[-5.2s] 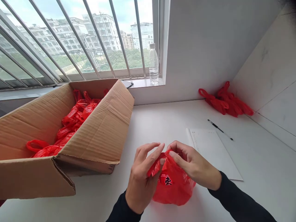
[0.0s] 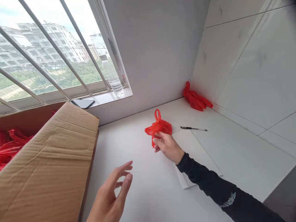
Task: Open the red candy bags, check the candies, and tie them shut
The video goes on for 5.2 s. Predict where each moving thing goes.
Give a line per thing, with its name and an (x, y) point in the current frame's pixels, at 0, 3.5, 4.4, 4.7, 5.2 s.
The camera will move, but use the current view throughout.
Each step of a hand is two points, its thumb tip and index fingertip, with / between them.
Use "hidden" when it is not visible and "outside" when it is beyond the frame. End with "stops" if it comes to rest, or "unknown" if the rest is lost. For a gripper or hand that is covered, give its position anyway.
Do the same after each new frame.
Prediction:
red plastic candy bag: (159, 128) (146, 175) (147, 203) (146, 206) (148, 200)
left hand: (135, 171)/(133, 161) (135, 173)/(137, 166) (135, 209)/(134, 191) (120, 196)/(124, 191) (106, 198)/(111, 191)
right hand: (154, 139)/(151, 139) (164, 202)/(160, 218) (164, 189)/(164, 178) (175, 173)/(175, 180) (185, 165)/(182, 166)

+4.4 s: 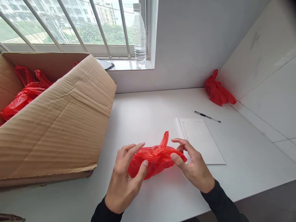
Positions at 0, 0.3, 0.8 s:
red plastic candy bag: (155, 160) (154, 161) (161, 156)
left hand: (144, 161)/(145, 148) (133, 148)/(134, 147) (125, 143)/(128, 140)
right hand: (173, 154)/(173, 147) (187, 144)/(184, 150) (200, 139)/(194, 140)

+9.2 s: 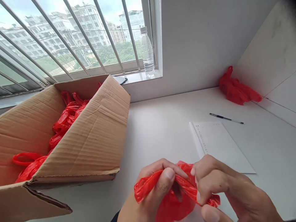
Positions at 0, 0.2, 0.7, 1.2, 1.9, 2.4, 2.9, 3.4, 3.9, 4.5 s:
red plastic candy bag: (178, 194) (186, 198) (189, 210) (193, 218) (203, 215) (207, 183) (177, 182) (169, 186) (168, 174) (165, 185)
left hand: (176, 166)/(187, 186) (190, 186)/(189, 198) (175, 185)/(190, 178) (177, 193)/(187, 179) (188, 189)/(189, 174) (197, 164)/(194, 153) (169, 164)/(165, 148) (138, 171)/(144, 167) (149, 183)/(144, 182) (149, 174)/(143, 178)
right hand: (200, 206)/(205, 209) (217, 203)/(190, 185) (181, 178)/(169, 172) (191, 178)/(188, 180) (199, 174)/(196, 171) (201, 152)/(194, 148) (178, 170)/(178, 139) (200, 164)/(195, 149) (212, 196)/(205, 193) (187, 182)/(180, 164)

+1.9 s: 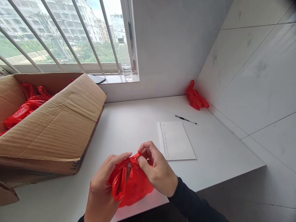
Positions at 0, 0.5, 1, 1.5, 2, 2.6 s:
red plastic candy bag: (133, 183) (144, 164) (124, 165) (117, 169) (120, 162) (118, 172)
left hand: (129, 168)/(131, 157) (142, 152)/(142, 144) (121, 153)/(122, 141) (92, 159)/(100, 157) (103, 170)/(98, 169) (102, 162)/(98, 166)
right hand: (139, 158)/(138, 156) (149, 144)/(145, 141) (128, 157)/(136, 135) (144, 151)/(145, 142) (131, 163)/(118, 156) (140, 171)/(138, 157)

